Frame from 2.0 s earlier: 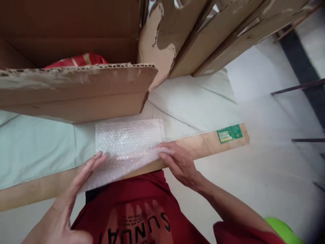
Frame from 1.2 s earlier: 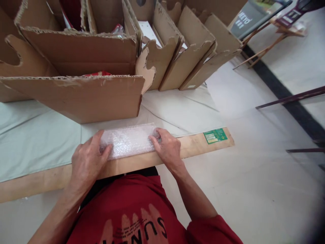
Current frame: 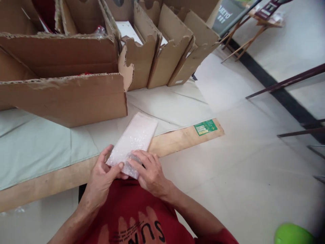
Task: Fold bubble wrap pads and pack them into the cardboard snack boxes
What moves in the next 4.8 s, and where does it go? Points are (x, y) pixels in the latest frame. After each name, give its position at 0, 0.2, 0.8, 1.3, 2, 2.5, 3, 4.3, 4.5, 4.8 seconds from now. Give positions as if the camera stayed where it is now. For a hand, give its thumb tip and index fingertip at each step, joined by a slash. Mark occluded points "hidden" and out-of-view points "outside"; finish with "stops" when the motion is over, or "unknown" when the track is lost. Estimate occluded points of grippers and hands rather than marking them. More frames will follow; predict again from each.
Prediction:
wide bubble wrap sheet: (134, 144) (134, 141) (133, 139) (132, 138) (126, 140) (124, 155) (104, 12) (111, 80) (107, 74) (107, 74)
cardboard box with red snack bags: (66, 83) (66, 83) (66, 83) (66, 83) (66, 83) (66, 83) (66, 83) (66, 83) (66, 83) (87, 89)
left hand: (123, 162)/(109, 147) (115, 173)/(107, 149) (125, 147)/(123, 136) (125, 157)/(130, 148) (128, 155)/(125, 146) (119, 157)/(124, 142) (63, 126)/outside (54, 114)/(1, 74) (56, 120)/outside (71, 108)/(59, 93)
right hand: (137, 169)/(127, 160) (141, 162)/(132, 157) (152, 164)/(145, 157) (140, 151)/(134, 148) (139, 145)/(134, 139) (138, 162)/(127, 146) (126, 16)/(122, 9) (113, 74)/(114, 77) (142, 74)/(140, 64) (120, 99)/(125, 94)

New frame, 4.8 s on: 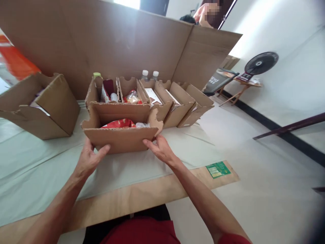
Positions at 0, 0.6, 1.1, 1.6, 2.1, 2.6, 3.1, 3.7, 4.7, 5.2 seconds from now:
cardboard box with red snack bags: (122, 131) (148, 137) (81, 159) (92, 153) (79, 152) (67, 151) (74, 133) (75, 110) (64, 98) (64, 98)
cardboard box with white and purple packs: (41, 108) (41, 108) (41, 108) (41, 108) (41, 108) (41, 108) (41, 108) (41, 108) (27, 125) (44, 162)
left hand: (111, 145)/(102, 133) (117, 169)/(101, 145) (49, 171)/(34, 157) (67, 163)/(70, 150) (79, 185)/(79, 189) (74, 182)/(73, 188) (68, 159)/(67, 153) (86, 135)/(88, 134) (25, 141)/(25, 145) unknown
right hand: (145, 142)/(147, 136) (160, 156)/(160, 146) (130, 180)/(127, 160) (119, 176)/(117, 166) (106, 171)/(104, 161) (103, 169)/(97, 159) (100, 155)/(97, 145) (106, 156)/(100, 154) (104, 155)/(99, 155) (112, 150)/(107, 148)

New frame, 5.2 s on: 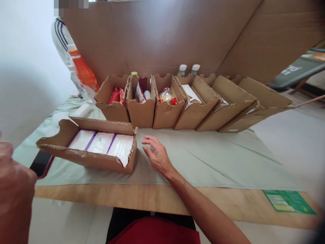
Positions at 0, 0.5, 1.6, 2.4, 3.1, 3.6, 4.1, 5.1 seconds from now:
cardboard box with white and purple packs: (94, 147) (139, 128) (134, 121) stops
long bubble wrap strip: (84, 111) (84, 111) (57, 123) (144, 228) outside (152, 188) (150, 183) (146, 175)
right hand: (143, 147)/(139, 144) (172, 136)/(164, 128) (171, 150)/(171, 147) (169, 193)/(169, 176) (195, 231)/(184, 217) (194, 174)/(194, 165) (132, 175)/(131, 160) (190, 172)/(195, 173)

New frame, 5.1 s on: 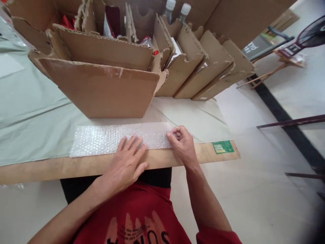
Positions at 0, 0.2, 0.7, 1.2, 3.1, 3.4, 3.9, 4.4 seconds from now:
long bubble wrap strip: (124, 138) (140, 137) (122, 134) (118, 135) (117, 36) (122, 73) (121, 66) (116, 65)
left hand: (146, 161)/(148, 146) (154, 159)/(157, 145) (120, 136)/(117, 125) (122, 140)/(127, 128) (68, 5)/(62, 15) (102, 68)/(98, 72) unknown
right hand: (169, 133)/(172, 134) (177, 134)/(183, 124) (145, 141)/(138, 133) (137, 144)/(132, 137) (160, 27)/(160, 28) (152, 69)/(144, 71) (147, 61)/(149, 70) (158, 93)/(164, 75)

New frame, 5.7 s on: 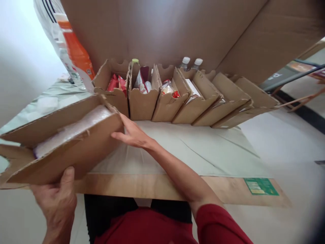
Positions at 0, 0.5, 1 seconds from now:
cardboard box with white and purple packs: (66, 144) (62, 130) hidden
right hand: (110, 134)/(111, 109) (103, 136)/(100, 121) (108, 135)/(103, 134)

